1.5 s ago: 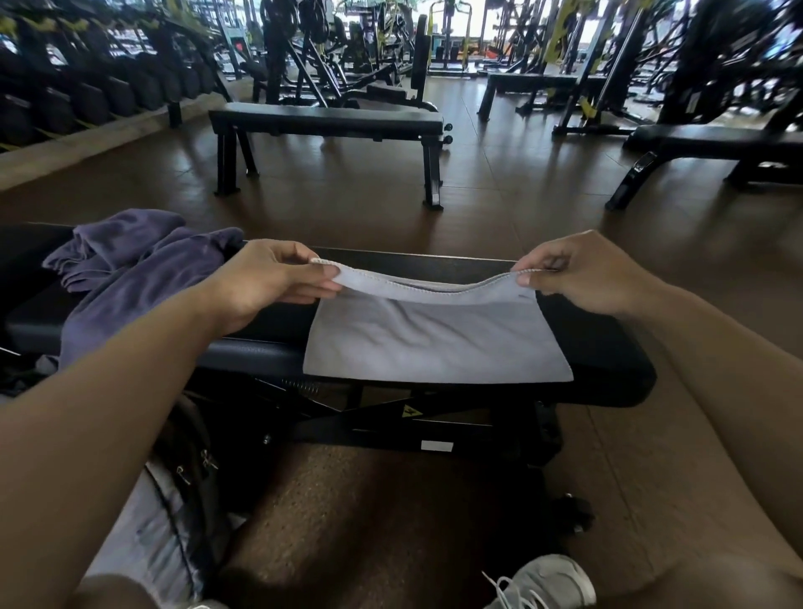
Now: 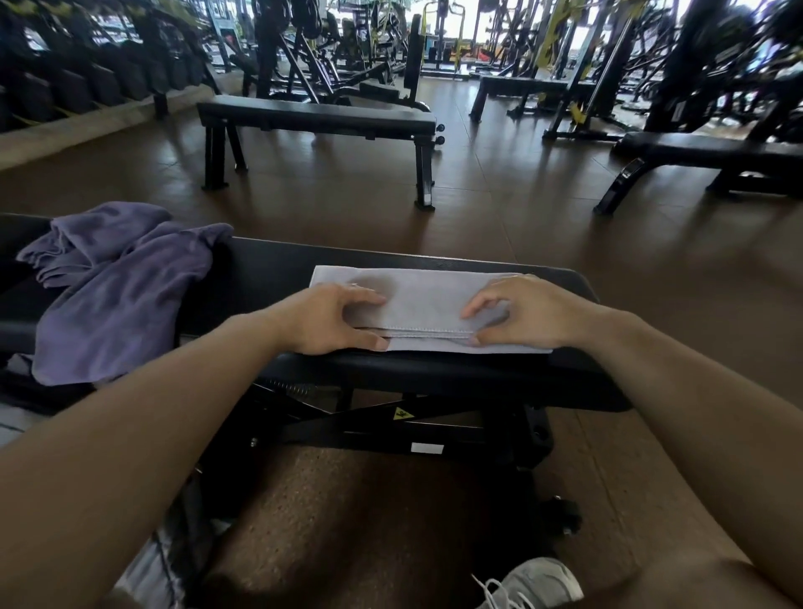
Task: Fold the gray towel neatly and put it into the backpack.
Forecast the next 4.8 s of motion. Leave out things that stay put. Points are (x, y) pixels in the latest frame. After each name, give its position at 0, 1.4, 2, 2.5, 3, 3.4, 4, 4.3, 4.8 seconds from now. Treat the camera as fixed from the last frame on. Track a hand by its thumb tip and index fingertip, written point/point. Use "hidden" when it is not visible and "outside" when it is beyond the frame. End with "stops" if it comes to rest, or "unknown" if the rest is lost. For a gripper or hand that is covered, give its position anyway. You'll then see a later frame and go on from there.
light gray towel: (429, 308) (424, 310) (428, 312) (465, 311) (407, 338) (402, 345) (409, 339) (418, 356) (390, 321)
left hand: (383, 343)/(383, 300) (338, 340)/(323, 335) (396, 309)/(387, 267) (460, 328)/(443, 292) (360, 273)/(365, 293) (362, 301)/(361, 299) (371, 298)/(378, 293) (394, 317)/(362, 312) (355, 279)/(374, 283)
right hand: (470, 342)/(464, 321) (514, 358)/(526, 342) (480, 321)/(498, 317) (518, 277)/(508, 273) (399, 294)/(385, 270) (373, 294)/(369, 289) (416, 310)/(444, 300) (422, 332)/(441, 307) (420, 286)/(412, 290)

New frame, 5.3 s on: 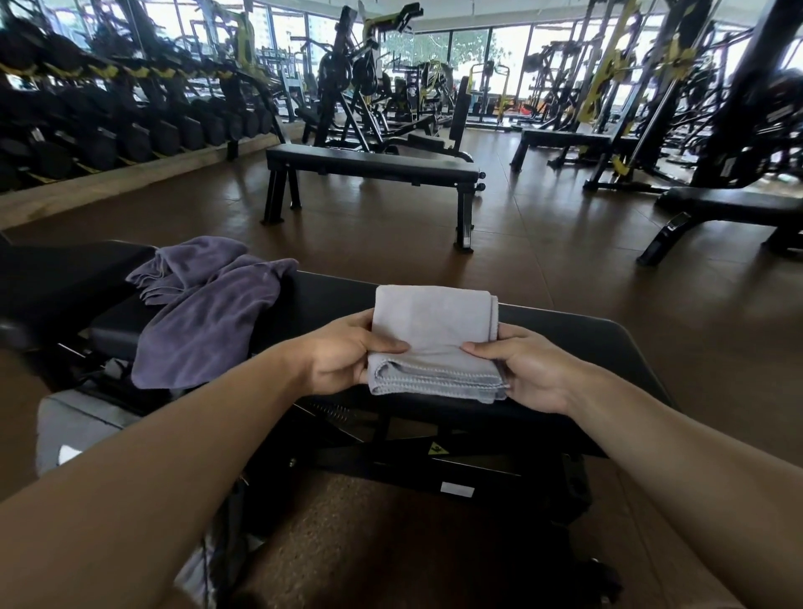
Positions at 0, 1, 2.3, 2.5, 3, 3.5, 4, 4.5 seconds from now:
light gray towel: (435, 342) (436, 343) (312, 340) (218, 345) (163, 401) (142, 421) (118, 517) (157, 526)
gray backpack: (94, 433) (94, 433) (94, 433) (94, 433) (113, 526) (105, 533) (77, 571) (88, 563)
left hand: (405, 350)/(415, 321) (371, 346)/(400, 328) (291, 292)/(292, 302) (179, 305)/(192, 315) (112, 414)/(98, 433) (69, 448)/(73, 461) (16, 494)/(24, 505) (61, 484)/(74, 488)
right hand: (461, 351)/(451, 332) (463, 336)/(464, 312) (323, 345)/(319, 335) (248, 373)/(257, 367) (194, 403)/(217, 398) (177, 419)/(196, 417) (136, 506)/(160, 485) (114, 507)/(156, 501)

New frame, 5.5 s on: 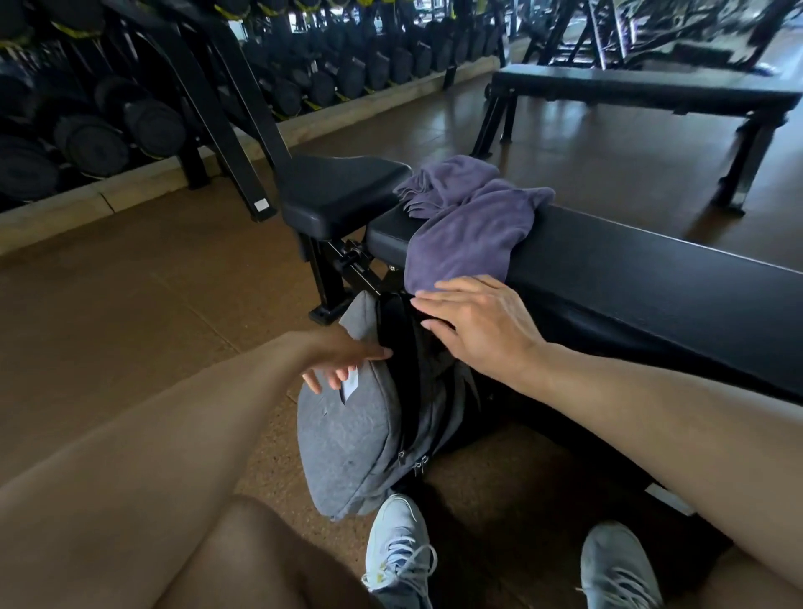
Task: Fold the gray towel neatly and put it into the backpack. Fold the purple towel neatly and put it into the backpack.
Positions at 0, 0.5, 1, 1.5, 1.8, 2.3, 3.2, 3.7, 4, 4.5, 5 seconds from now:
purple towel: (470, 236) (470, 236) (486, 238) (622, 268) (737, 361) (779, 415) (749, 456) (761, 357) (738, 376) (722, 355) (746, 359)
gray backpack: (376, 412) (386, 399) (423, 390) stops
left hand: (391, 352)/(356, 375) (367, 326)/(376, 340) (447, 291)/(426, 267) (627, 218)/(625, 241) (775, 222)/(739, 236) (746, 203)/(676, 203) (650, 353)/(616, 365) (530, 225)/(534, 228) (544, 219)/(556, 217) (605, 227)/(592, 219) (597, 224)/(581, 208)
right hand: (430, 321)/(421, 298) (483, 299)/(478, 252) (516, 262)/(514, 267) (647, 217)/(661, 240) (770, 241)/(735, 237) (787, 244)/(768, 266) outside outside outside outside outside

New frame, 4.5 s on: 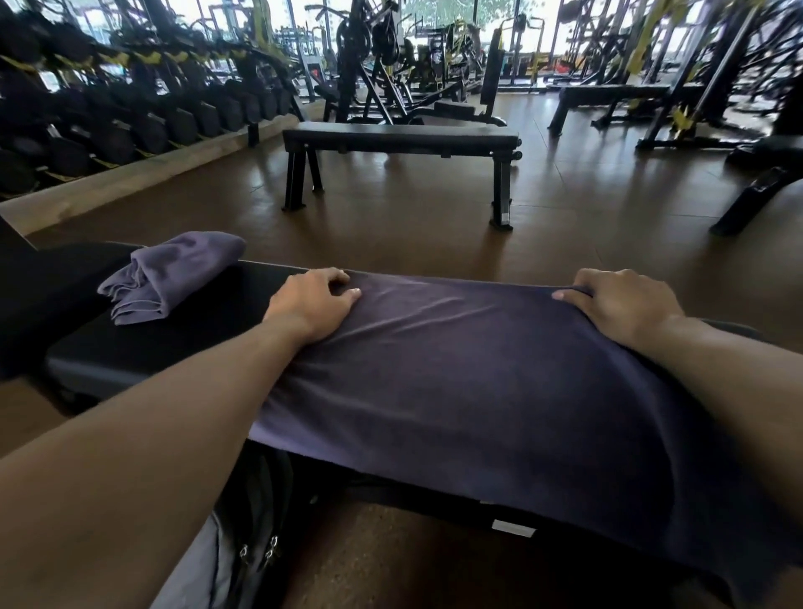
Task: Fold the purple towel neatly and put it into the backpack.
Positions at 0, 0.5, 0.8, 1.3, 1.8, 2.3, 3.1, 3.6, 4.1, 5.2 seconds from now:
purple towel: (489, 396) (507, 393) (510, 390) (459, 380) (461, 375) (466, 380) (508, 398) (617, 425) (511, 438) (520, 485)
left hand: (360, 288)/(351, 279) (355, 284)/(343, 267) (336, 277)/(322, 247) outside outside (794, 458)/outside outside outside (434, 459)/(415, 528) (400, 397)/(381, 382)
right hand: (557, 286)/(579, 304) (708, 336)/(715, 324) (728, 309)/(745, 285) (704, 320)/(762, 310) (729, 317)/(731, 329) (772, 301)/(760, 313) outside/(798, 323) outside (456, 175)/(462, 224) (415, 381)/(409, 345)

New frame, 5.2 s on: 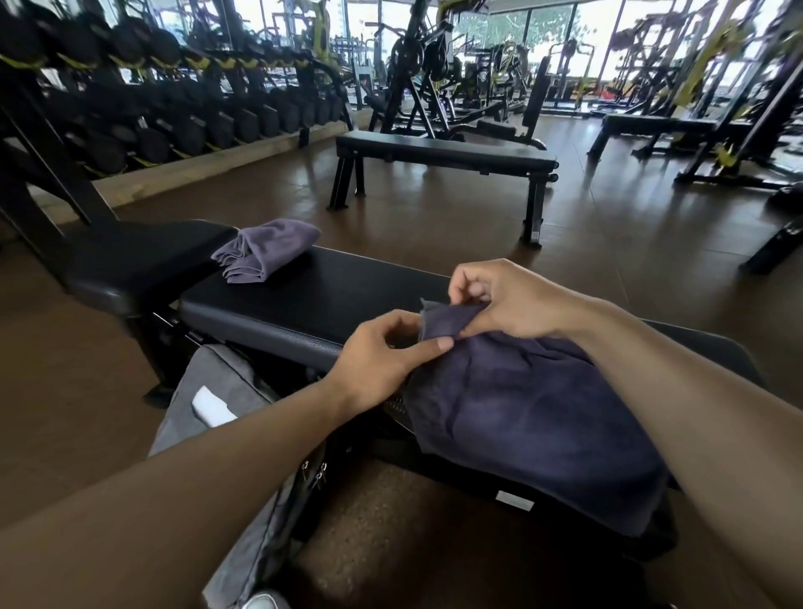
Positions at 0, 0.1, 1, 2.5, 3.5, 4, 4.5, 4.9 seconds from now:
purple towel: (527, 414) (525, 412) (527, 417) (524, 414) (533, 379) (548, 377) (512, 382) (499, 363)
left hand: (449, 343)/(435, 334) (440, 327)/(444, 327) (434, 318)/(430, 321) (401, 331)/(385, 337) (503, 305)/(492, 268) (513, 326)/(507, 305) (495, 318)/(477, 295) (479, 302)/(474, 288)
right hand: (458, 337)/(458, 310) (449, 345)/(449, 315) (443, 312)/(447, 309) (613, 293)/(597, 320) (631, 322)/(623, 323) (583, 277)/(571, 280) (515, 308)/(516, 311) (534, 456)/(531, 385)

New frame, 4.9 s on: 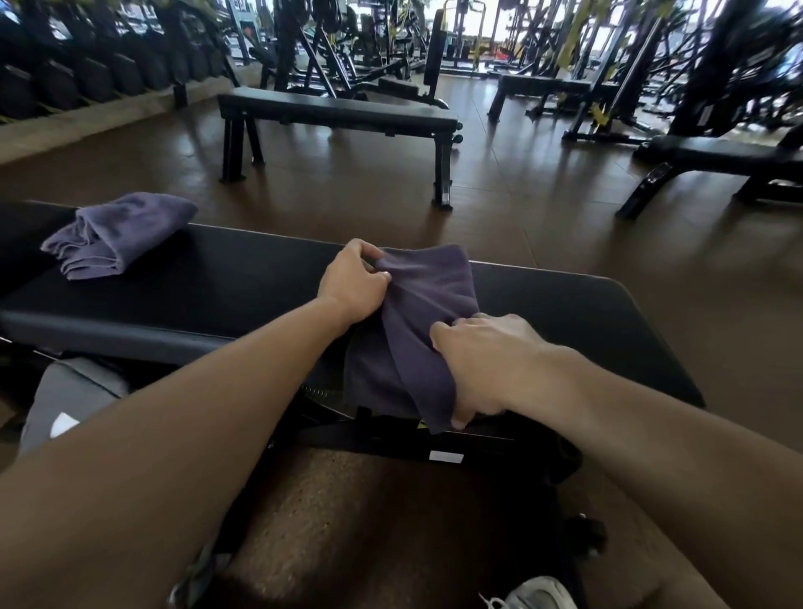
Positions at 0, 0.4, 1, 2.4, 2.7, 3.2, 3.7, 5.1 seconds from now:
purple towel: (412, 333) (379, 320) (374, 312) (374, 321) (374, 296) (385, 311) (396, 312) (395, 354)
left hand: (386, 271)/(380, 256) (334, 257)/(325, 248) (331, 257)/(320, 254) (339, 350)/(315, 325) (342, 433)/(402, 320) (339, 331)/(352, 301) (370, 322)/(370, 295) (384, 299)/(398, 308)
right hand: (452, 423)/(444, 350) (443, 395)/(434, 345) (408, 370)/(408, 359) (413, 408)/(375, 354) (396, 339)/(398, 329) (419, 304)/(415, 299) (438, 259)/(430, 255) (368, 304)/(398, 305)

